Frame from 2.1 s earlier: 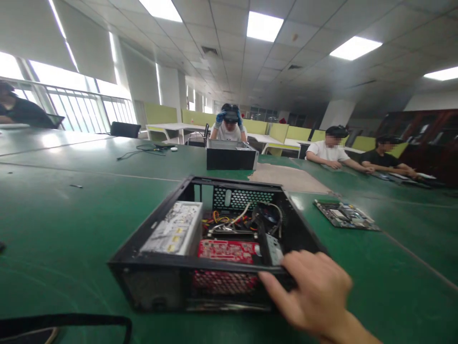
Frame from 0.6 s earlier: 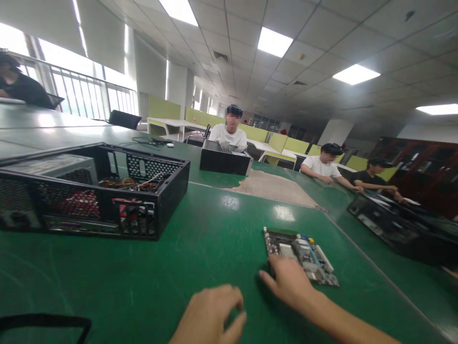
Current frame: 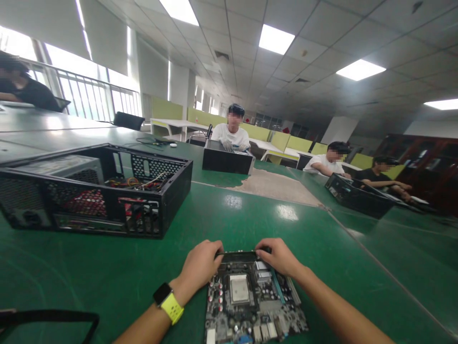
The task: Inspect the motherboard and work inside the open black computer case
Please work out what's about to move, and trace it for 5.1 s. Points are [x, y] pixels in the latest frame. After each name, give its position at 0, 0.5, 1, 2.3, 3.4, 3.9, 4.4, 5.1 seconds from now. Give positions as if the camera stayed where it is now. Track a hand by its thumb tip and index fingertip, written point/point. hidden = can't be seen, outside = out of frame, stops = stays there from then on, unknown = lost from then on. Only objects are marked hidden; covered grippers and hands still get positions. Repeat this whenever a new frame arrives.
black motherboard: [253, 299] [252, 297] [250, 299] [254, 293] [315, 234] stops
left hand: [219, 256]/[221, 258] [215, 259]/[217, 264] [217, 257]/[218, 259] [223, 241]/[222, 247] [222, 241]/[220, 248] [222, 242]/[220, 249] [221, 242]/[219, 250] [168, 193]/[158, 201]
right hand: [258, 252]/[254, 254] [252, 251]/[250, 252] [251, 252]/[249, 254] [204, 327]/[201, 306] [287, 239]/[286, 241] unknown

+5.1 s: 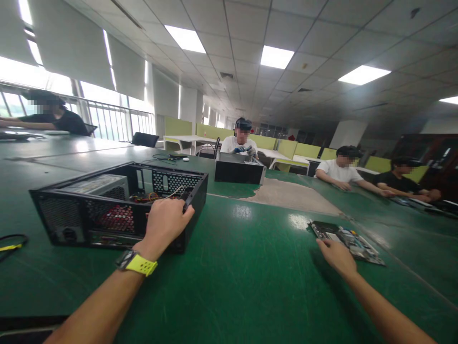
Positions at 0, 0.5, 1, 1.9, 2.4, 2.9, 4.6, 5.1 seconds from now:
open black computer case: [123, 206] [225, 278] [251, 293] [251, 293] [251, 293] [251, 293] [121, 203] [120, 203]
left hand: [191, 205]/[181, 214] outside/[341, 333] [265, 273]/[261, 261] [252, 282]/[250, 265] [253, 275]/[249, 267] [240, 271]/[246, 266] unknown
right hand: [318, 240]/[319, 244] [270, 207]/[275, 218] [274, 274]/[270, 267] [276, 271]/[271, 262] [275, 270]/[272, 262] [274, 270]/[272, 261] [121, 212]/[147, 205] [320, 237]/[321, 236]

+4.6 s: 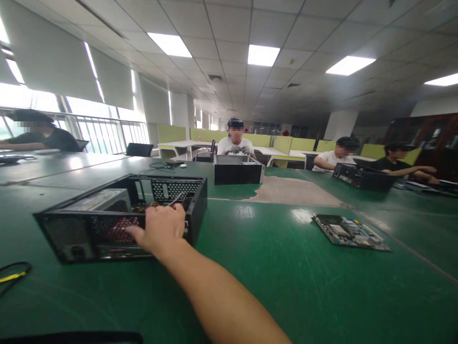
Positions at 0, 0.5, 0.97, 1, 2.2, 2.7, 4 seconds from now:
black motherboard: [351, 232] [354, 233] [340, 255] [338, 262] outside outside [339, 252]
right hand: [126, 227]/[151, 217] [326, 230]/[326, 229] [319, 263]/[316, 266] [315, 272]/[312, 276] [282, 283]/[276, 283] [281, 281]/[273, 280] [315, 260]/[314, 250]

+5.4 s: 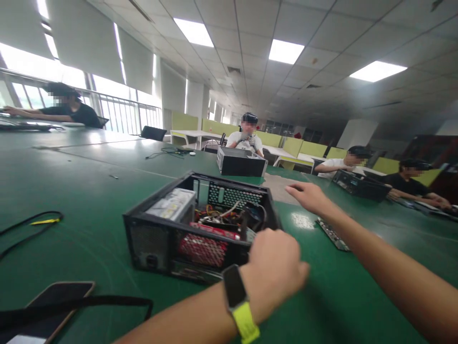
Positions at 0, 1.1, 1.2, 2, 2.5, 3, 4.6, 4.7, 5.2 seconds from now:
open black computer case: [204, 229] [259, 267] stops
left hand: [298, 260]/[280, 256] [255, 259]/[253, 257] [255, 259]/[253, 257] unknown
right hand: [288, 193]/[287, 196] [278, 250]/[271, 244] [278, 250]/[271, 244] [280, 249]/[273, 240] [278, 251]/[273, 240] stops

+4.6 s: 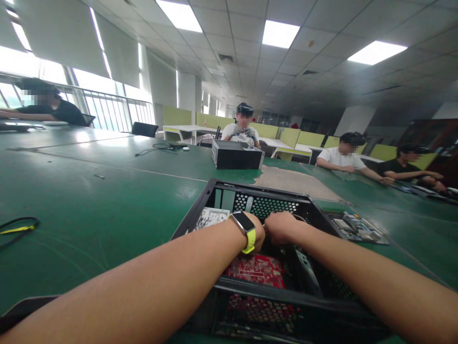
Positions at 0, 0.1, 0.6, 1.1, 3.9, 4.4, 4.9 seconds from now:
black motherboard: [356, 226] [356, 226] [356, 226] [356, 226] [350, 225] [329, 254] [275, 298]
right hand: [276, 244]/[271, 233] [276, 245]/[271, 233] [276, 246]/[271, 233] [274, 244]/[270, 233] [340, 233]/[340, 230] [293, 256]/[297, 264] [269, 252]/[265, 241]

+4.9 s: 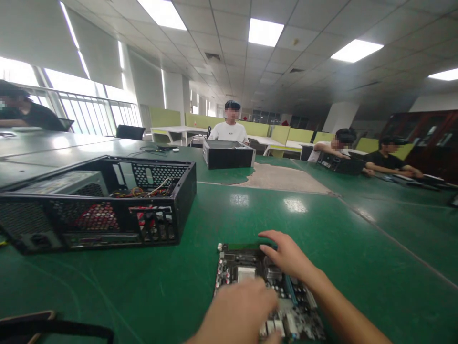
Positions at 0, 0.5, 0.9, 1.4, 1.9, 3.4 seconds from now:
black motherboard: [266, 289] [260, 294] [261, 293] [261, 292] [263, 292] [341, 217]
right hand: [262, 246]/[258, 237] [262, 248]/[256, 246] [262, 248]/[256, 248] [260, 249]/[256, 242] [206, 341]/[211, 309] [344, 233]/[340, 232]

